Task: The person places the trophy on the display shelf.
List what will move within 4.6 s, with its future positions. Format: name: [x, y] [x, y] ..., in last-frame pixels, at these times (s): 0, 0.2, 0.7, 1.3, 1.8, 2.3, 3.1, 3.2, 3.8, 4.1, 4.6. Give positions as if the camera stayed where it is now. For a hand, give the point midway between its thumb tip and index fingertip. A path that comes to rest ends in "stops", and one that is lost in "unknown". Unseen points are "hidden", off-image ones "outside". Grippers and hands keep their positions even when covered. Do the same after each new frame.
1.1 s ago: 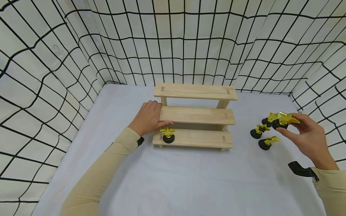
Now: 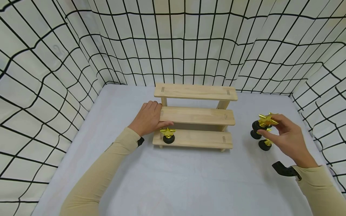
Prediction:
gold star trophy with black base: [262, 124] [259, 125] [247, 127] [232, 133] [223, 137] [219, 137] stops
right hand: [255, 127] [251, 127] [239, 130] [225, 136] [217, 139] [212, 139] [211, 138] [212, 138] [229, 136] [240, 134] [258, 130]

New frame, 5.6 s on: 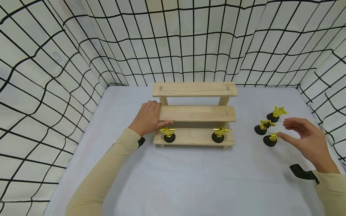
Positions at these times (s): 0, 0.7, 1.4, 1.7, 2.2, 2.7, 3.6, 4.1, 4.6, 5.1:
gold star trophy with black base: [271, 140] [271, 140] [271, 138] [270, 138] [269, 140] [269, 140] [268, 139] [265, 135] [255, 130] [245, 126]
right hand: [274, 128] [269, 135] [262, 138] [262, 140] [262, 142] [262, 142] [263, 140] [265, 137] [258, 132] [250, 126]

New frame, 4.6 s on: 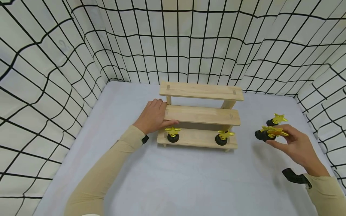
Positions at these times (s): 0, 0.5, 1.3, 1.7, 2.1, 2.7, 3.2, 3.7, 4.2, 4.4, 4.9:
gold star trophy with black base: [270, 134] [265, 129] [250, 115] [240, 109] [230, 105] [214, 101] [202, 100] [191, 103] [182, 104] [180, 105] [176, 108]
right hand: [261, 136] [255, 130] [241, 119] [233, 113] [222, 109] [206, 104] [193, 104] [182, 105] [174, 105] [171, 106] [167, 109]

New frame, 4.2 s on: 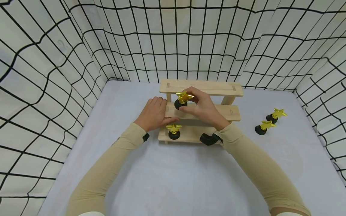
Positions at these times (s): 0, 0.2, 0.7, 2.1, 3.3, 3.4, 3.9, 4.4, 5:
gold star trophy with black base: [182, 101] [179, 102] [176, 106] stops
right hand: [173, 103] [171, 103] [167, 107] [165, 107] [193, 97] [199, 95] [237, 84] [267, 88] [267, 109]

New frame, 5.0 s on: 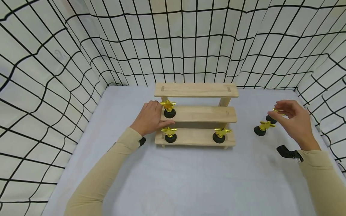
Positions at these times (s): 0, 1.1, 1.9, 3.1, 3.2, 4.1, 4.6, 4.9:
gold star trophy with black base: [262, 128] [261, 128] [262, 128] [264, 120] [263, 119] [244, 110] [232, 109] [228, 110]
right hand: [264, 109] [253, 130] [254, 129] [256, 121] [255, 121] [237, 113] [226, 112] [221, 112]

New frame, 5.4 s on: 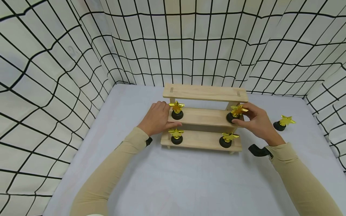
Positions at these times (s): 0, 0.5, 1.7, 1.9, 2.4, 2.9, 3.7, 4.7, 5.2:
right hand: [227, 116] [226, 115] [259, 113] [268, 112] [281, 113] [280, 117] [272, 124] stops

